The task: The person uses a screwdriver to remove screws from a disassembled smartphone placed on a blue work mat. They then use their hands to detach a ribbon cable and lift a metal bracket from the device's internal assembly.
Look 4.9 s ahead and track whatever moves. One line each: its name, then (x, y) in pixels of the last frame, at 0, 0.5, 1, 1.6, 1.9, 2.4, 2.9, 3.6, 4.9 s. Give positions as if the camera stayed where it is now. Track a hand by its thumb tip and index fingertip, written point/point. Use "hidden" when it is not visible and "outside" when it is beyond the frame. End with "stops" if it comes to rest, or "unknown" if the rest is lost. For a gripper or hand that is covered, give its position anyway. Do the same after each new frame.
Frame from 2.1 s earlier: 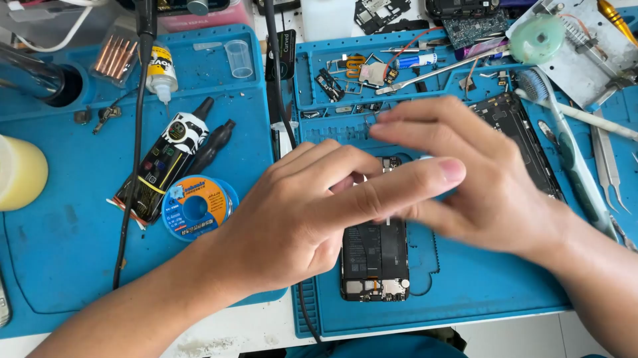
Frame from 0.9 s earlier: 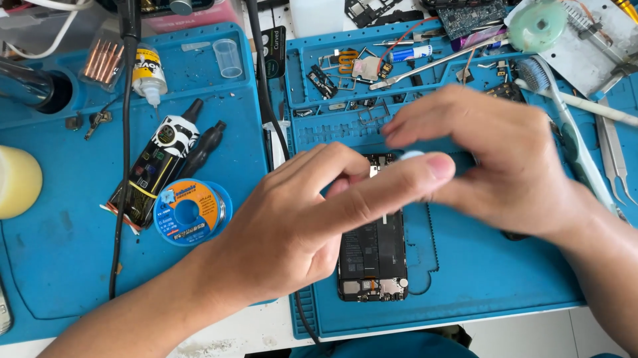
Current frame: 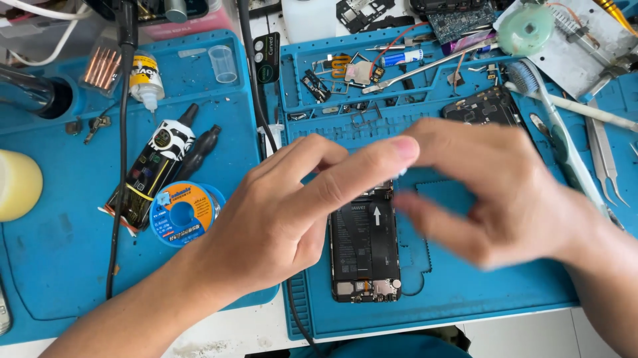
gray precision screwdriver: (401, 171) (388, 145) (419, 165) (447, 156) (432, 128) (415, 114) (411, 114) (425, 158) (477, 118)
small metal bracket: hidden hidden (367, 189) (367, 189) (378, 179) hidden hidden hidden (369, 191)
left hand: (325, 177)/(393, 151) (328, 179)/(398, 159) (340, 174)/(331, 105) (361, 191)/(377, 129) (340, 175)/(375, 130) (339, 183)/(386, 140) (354, 207)/(405, 164) (367, 215)/(369, 127) (365, 199)/(343, 112)
right hand: (398, 195)/(386, 171) (410, 144)/(388, 138) (388, 197)/(393, 160) (409, 199)/(420, 150) (406, 162)/(411, 123) (394, 149)/(392, 117) (396, 141)/(391, 118) (396, 192)/(386, 152) (479, 131)/(467, 117)

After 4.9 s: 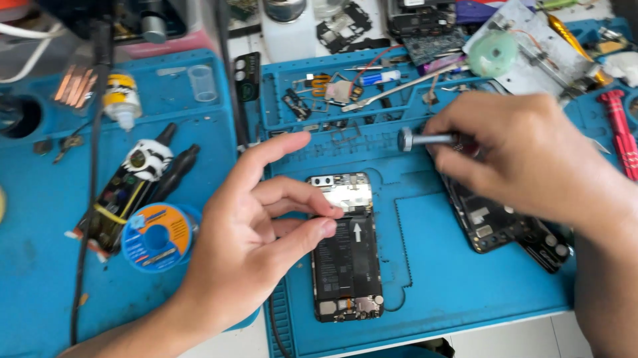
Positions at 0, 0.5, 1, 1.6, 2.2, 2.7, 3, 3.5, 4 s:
gray precision screwdriver: (441, 140) (487, 128) (544, 55) (545, 53) (555, 52) (479, 112) (434, 143) (436, 147) (421, 154)
small metal bracket: (336, 216) (361, 226) hidden hidden hidden hidden hidden hidden hidden
left hand: (331, 225)/(309, 139) (353, 234)/(348, 160) (450, 147)/(500, 90) (432, 142)/(474, 89) (407, 150)/(417, 128) (355, 201)/(354, 181) (338, 214)/(342, 211) (310, 214)/(316, 220) (321, 217)/(334, 215)
right hand: (443, 153)/(432, 140) (478, 144)/(476, 143) (524, 66)/(541, 59) (531, 62)/(545, 57) (531, 59)/(533, 47) (471, 121)/(482, 115) (436, 156)/(429, 132) (437, 158)/(431, 131) (418, 169)/(422, 144)

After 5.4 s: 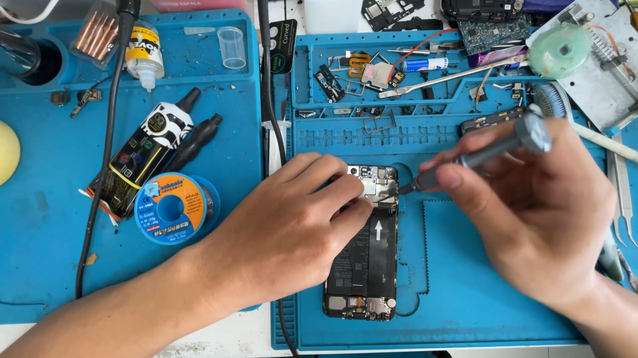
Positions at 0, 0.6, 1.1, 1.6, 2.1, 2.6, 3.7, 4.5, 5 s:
gray precision screwdriver: (467, 161) (459, 141) (478, 183) (459, 153) (443, 176) (393, 194) (393, 200) (356, 241) (408, 209)
left hand: (347, 212)/(362, 204) (348, 209)/(360, 208) (345, 213)/(361, 203) (348, 212)/(359, 204) (342, 209)/(353, 209) (335, 217)/(337, 218) (337, 219)/(332, 225) (345, 212)/(329, 223) (327, 212)/(340, 217)
right hand: (445, 173)/(473, 150) (452, 144)/(466, 133) (442, 190)/(502, 174) (451, 152)/(466, 141) (423, 204)/(407, 204) (384, 207)/(392, 201) (380, 213)/(400, 195) (372, 209)/(380, 223) (394, 213)/(412, 197)

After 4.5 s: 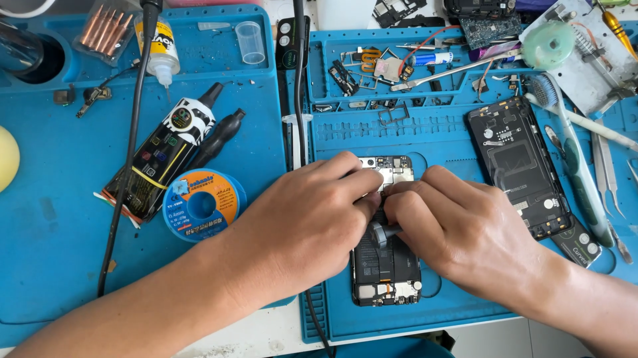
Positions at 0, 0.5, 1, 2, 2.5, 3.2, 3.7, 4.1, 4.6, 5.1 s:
gray precision screwdriver: (385, 233) (427, 200) (443, 217) (524, 150) (465, 160) (475, 163) (480, 171) (411, 202) (390, 202) (390, 192)
opened smartphone with exposed battery: (385, 231) (385, 231) (385, 231) (385, 231) (385, 231) (385, 231) (404, 245) (405, 253) stops
left hand: (371, 206)/(353, 218) (351, 208)/(363, 211) (352, 204)/(371, 205) (376, 201)/(384, 196) (382, 191)/(362, 164) (352, 198)/(358, 149) (363, 219)/(358, 179) (368, 224)/(356, 187) (367, 222)/(350, 187) (369, 226)/(351, 190)
right hand: (399, 201)/(407, 214) (413, 204)/(433, 187) (439, 205)/(443, 199) (479, 181)/(493, 171) (434, 188)/(476, 178) (442, 196)/(451, 175) (435, 204)/(462, 183) (398, 223)/(425, 213) (397, 222)/(413, 209) (396, 225)/(407, 202)

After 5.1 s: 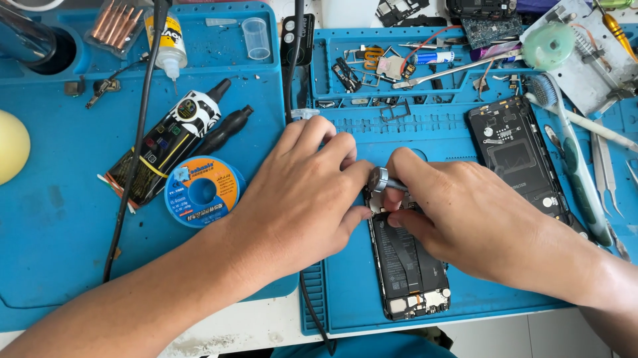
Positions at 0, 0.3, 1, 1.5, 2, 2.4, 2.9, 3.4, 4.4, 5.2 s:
gray precision screwdriver: (391, 183) (390, 184) (433, 180) (419, 212) (426, 180) (433, 181) (427, 200) (423, 180) (491, 188) (490, 191)
black ribbon cable with white arrow: (427, 264) (427, 264) (427, 264) (427, 264) (427, 264) (427, 264) (427, 264) (423, 251) (433, 256) (435, 260)
left hand: (370, 215)/(353, 179) (368, 216)/(353, 181) (387, 223)/(381, 197) (385, 231)/(385, 199) (384, 234)/(383, 204) (385, 228)/(388, 208) (382, 234)/(382, 204) (381, 235)/(384, 203) (386, 226)/(406, 188) (447, 247)/(440, 242)
right hand: (396, 216)/(407, 192) (392, 209)/(411, 192) (431, 197)/(452, 184) (448, 207)/(448, 215) (424, 212)/(447, 196) (428, 214)/(450, 193) (431, 211)/(455, 203) (422, 215)/(442, 197) (454, 223)/(457, 212) (449, 248)/(442, 230)

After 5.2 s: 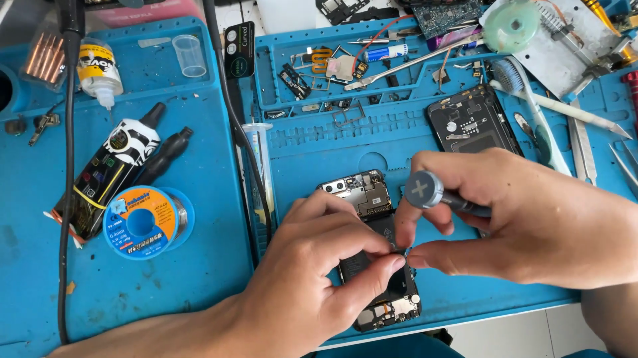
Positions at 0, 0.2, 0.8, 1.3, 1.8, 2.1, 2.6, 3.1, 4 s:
gray precision screwdriver: (449, 199) (445, 204) (455, 202) (433, 246) (433, 243) (422, 239) (412, 212) (411, 203) (404, 208)
black ribbon cable with white arrow: (401, 272) (400, 273) (400, 279) (401, 280) (398, 271) (396, 266) (395, 261) (394, 263) (389, 263)
left hand: (401, 264)/(394, 260) (403, 263)/(394, 260) (395, 262)/(426, 238) (408, 291)/(414, 258) (401, 286)/(413, 252) (402, 278)/(411, 240) (385, 243)/(392, 214) (358, 227)/(366, 193) (353, 276)/(348, 278)
right hand: (409, 262)/(401, 243) (406, 254)/(404, 250) (418, 268)/(406, 256) (430, 297)/(428, 274) (443, 287)/(432, 258) (428, 282)/(425, 251) (397, 246)/(393, 229) (399, 231)/(397, 224) (393, 234)/(411, 229)

